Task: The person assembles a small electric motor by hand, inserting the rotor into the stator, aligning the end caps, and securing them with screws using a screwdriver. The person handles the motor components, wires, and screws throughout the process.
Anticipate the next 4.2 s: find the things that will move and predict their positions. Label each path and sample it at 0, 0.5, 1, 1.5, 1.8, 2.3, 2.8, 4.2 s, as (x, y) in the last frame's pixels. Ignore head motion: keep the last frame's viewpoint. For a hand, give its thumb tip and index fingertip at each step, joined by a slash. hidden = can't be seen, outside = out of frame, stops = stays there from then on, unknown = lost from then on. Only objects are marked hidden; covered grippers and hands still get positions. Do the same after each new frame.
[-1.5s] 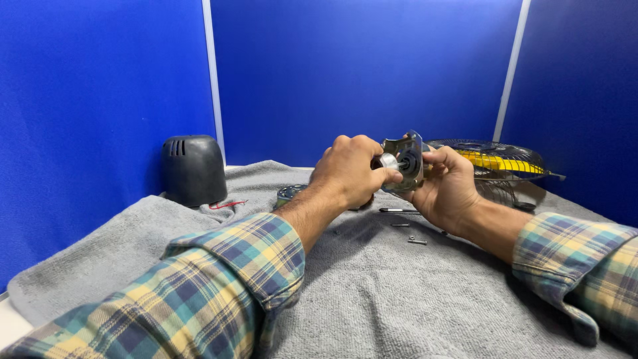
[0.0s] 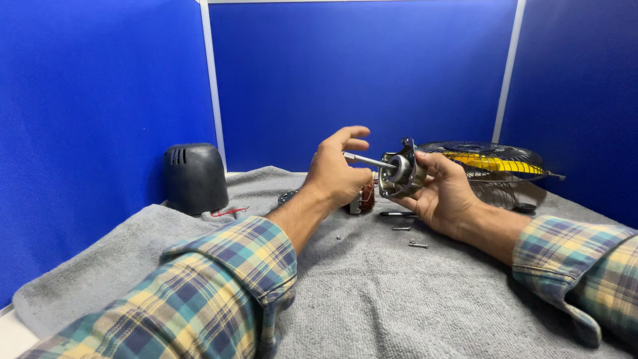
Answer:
silver motor end cap: (402, 170) (434, 168) (448, 167) (428, 164) (429, 165) (432, 163) (431, 166) (416, 168)
rotor with steel shaft: (396, 168) (427, 167) (441, 166) (415, 166) (369, 156) (375, 162) hidden (359, 157)
copper-wound stator with wires: (361, 197) (368, 188) (355, 165) (392, 164) (398, 164) (404, 163) (408, 161) (386, 152)
left hand: (367, 173)/(366, 134) (380, 213)/(364, 163) (366, 170)/(353, 150) (404, 166)/(372, 136) (410, 153)/(378, 142) (418, 170)/(387, 138) (417, 187)/(394, 143) (391, 131)/(362, 159)
right hand: (417, 152)/(406, 160) (448, 151)/(442, 157) (463, 147)/(456, 152) (434, 157)/(422, 136) (436, 160)/(422, 133) (440, 151)/(422, 134) (437, 149)/(404, 152) (422, 145)/(417, 143)

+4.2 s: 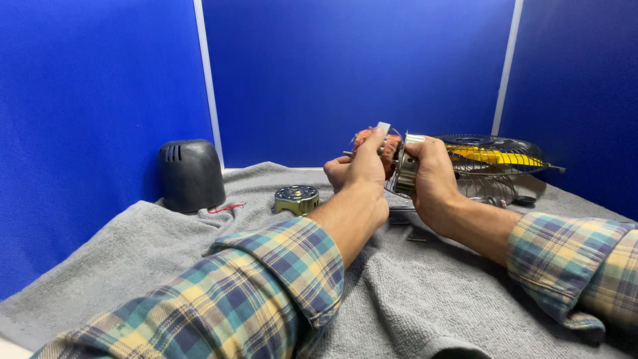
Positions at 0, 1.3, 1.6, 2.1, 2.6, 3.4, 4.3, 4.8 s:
silver motor end cap: (408, 165) (423, 137) (411, 139) (398, 147) (405, 151) (413, 175) (393, 195) (395, 196)
rotor with steel shaft: (351, 154) (362, 137) (354, 146) (418, 145) (351, 154) (410, 143) (393, 168) (392, 168)
copper-wound stator with wires: (378, 148) (397, 138) (385, 141) (370, 148) (381, 151) (406, 146) (390, 171) (390, 172)
left hand: (383, 127)/(354, 155) (393, 125)/(395, 130) (377, 130)/(387, 144) (363, 127)/(386, 132) (396, 142)/(368, 151) (377, 146)/(383, 161) (380, 166)/(374, 175) (381, 168)/(370, 180)
right hand: (414, 141)/(409, 139) (419, 134)/(430, 105) (395, 145)/(414, 108) (376, 174)/(408, 106) (393, 166)/(387, 150) (434, 148)/(395, 136) (400, 165)/(389, 166) (402, 166)/(393, 160)

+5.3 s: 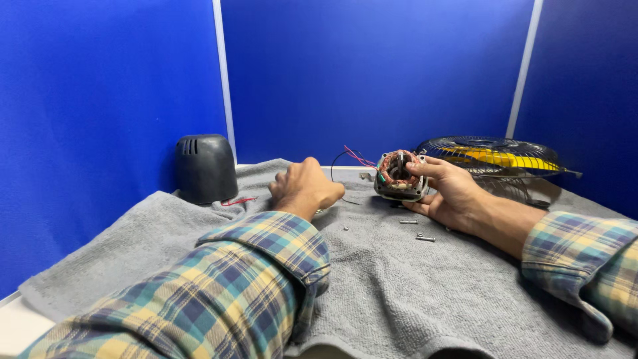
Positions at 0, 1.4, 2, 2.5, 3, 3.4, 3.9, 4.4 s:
copper-wound stator with wires: (400, 174) (421, 163) hidden hidden hidden hidden hidden hidden
brass-coloured motor end cap: (317, 205) (403, 159) (411, 163) (411, 164) (410, 164) (408, 164) (410, 164) (414, 164)
left hand: (331, 193)/(316, 181) (426, 165)/(388, 148) (430, 182)/(401, 143) (440, 180)/(393, 153) (439, 180)/(394, 153) stops
right hand: (411, 164)/(404, 156) (426, 173)/(416, 159) (426, 173)/(414, 160) (434, 158)/(414, 163) stops

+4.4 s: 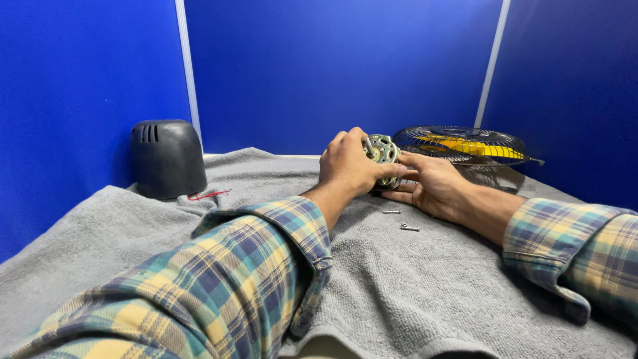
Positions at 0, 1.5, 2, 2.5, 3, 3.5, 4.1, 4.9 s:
silver motor end cap: hidden hidden (373, 172) (360, 175) (355, 177) (342, 176) (348, 176) (347, 175)
rotor with steel shaft: hidden hidden (352, 184) (311, 171) hidden hidden hidden hidden
copper-wound stator with wires: hidden (369, 193) (366, 158) (352, 175) (343, 177) (331, 177) stops
brass-coloured motor end cap: (380, 157) (367, 164) (350, 179) (334, 173) (324, 178) stops
long silver screw: (391, 211) (391, 211) (391, 211) (391, 211) (376, 215) (347, 166) (346, 161) (337, 162)
left hand: (400, 171)/(363, 145) (374, 146)/(370, 157) (361, 168)/(361, 162) (327, 161)/(315, 151) (325, 162)/(325, 162) (311, 166)/(316, 150) (315, 168)/(311, 149) (313, 167)/(310, 148)
right hand: (401, 153)/(385, 158) (378, 161)/(372, 147) (376, 181)/(377, 176) (366, 181)/(372, 164) (387, 216)/(388, 215) (360, 165)/(359, 167) (355, 161)/(355, 162) (344, 170)/(340, 161)

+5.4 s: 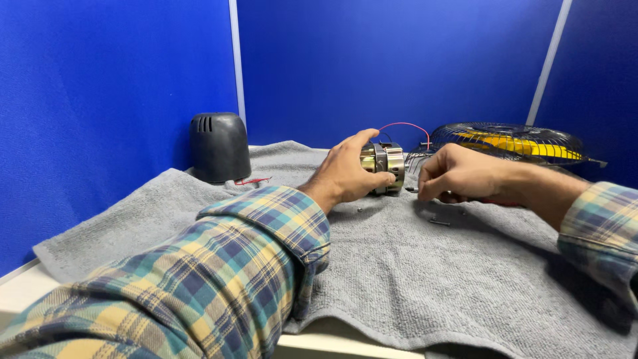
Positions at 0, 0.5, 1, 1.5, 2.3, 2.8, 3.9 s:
silver motor end cap: (395, 167) (395, 174) (398, 172) (388, 178) (389, 182) stops
rotor with steel shaft: hidden hidden hidden (394, 179) (393, 186) (394, 187) (387, 195)
copper-wound stator with wires: (381, 162) (381, 175) (381, 160) (364, 171) (362, 175) (362, 174) (384, 154)
brass-coloured motor end cap: (368, 161) (367, 178) (367, 159) hidden hidden hidden (378, 150)
long silver screw: (440, 222) (443, 222) (445, 168) (422, 162) (409, 159) (404, 156) hidden
left hand: (388, 178)/(374, 129) (395, 150)/(368, 159) (392, 187)/(376, 127) (359, 206)/(381, 152) (357, 209)/(381, 152) (360, 208)/(386, 149) (359, 188)/(397, 141)
right hand: (420, 199)/(424, 201) (454, 225)/(458, 226) (450, 169)/(452, 167) (428, 166)/(428, 167) (412, 159)/(410, 166) (413, 159)/(409, 159) (415, 161)/(412, 143)

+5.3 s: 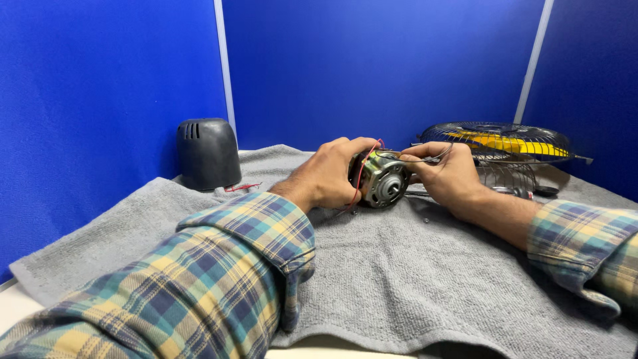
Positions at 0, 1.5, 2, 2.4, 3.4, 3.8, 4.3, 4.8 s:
silver motor end cap: (387, 182) (389, 167) (387, 166) (389, 166) (389, 166) (390, 168) stops
copper-wound stator with wires: (366, 170) (375, 167) (374, 168) (375, 167) (376, 167) (377, 168) stops
brass-coloured motor end cap: (356, 168) (359, 167) (360, 167) (362, 166) (363, 166) (369, 160) (370, 152) (369, 150)
red and black screwdriver: (421, 193) (421, 193) (421, 193) (421, 193) (421, 193) (474, 188) (484, 162) (488, 155)
left hand: (361, 195)/(377, 143) (348, 193)/(348, 191) (351, 214)/(351, 210) (353, 185)/(357, 183) (351, 203)/(353, 199) (364, 152)/(367, 153) (372, 154)/(369, 155) (371, 156)/(368, 156)
right hand: (405, 161)/(402, 158) (401, 167)/(392, 159) (398, 170)/(389, 160) (402, 170)/(396, 160) (437, 186)/(435, 185) (455, 190)/(453, 184) (464, 145)/(458, 149) (511, 147)/(499, 140)

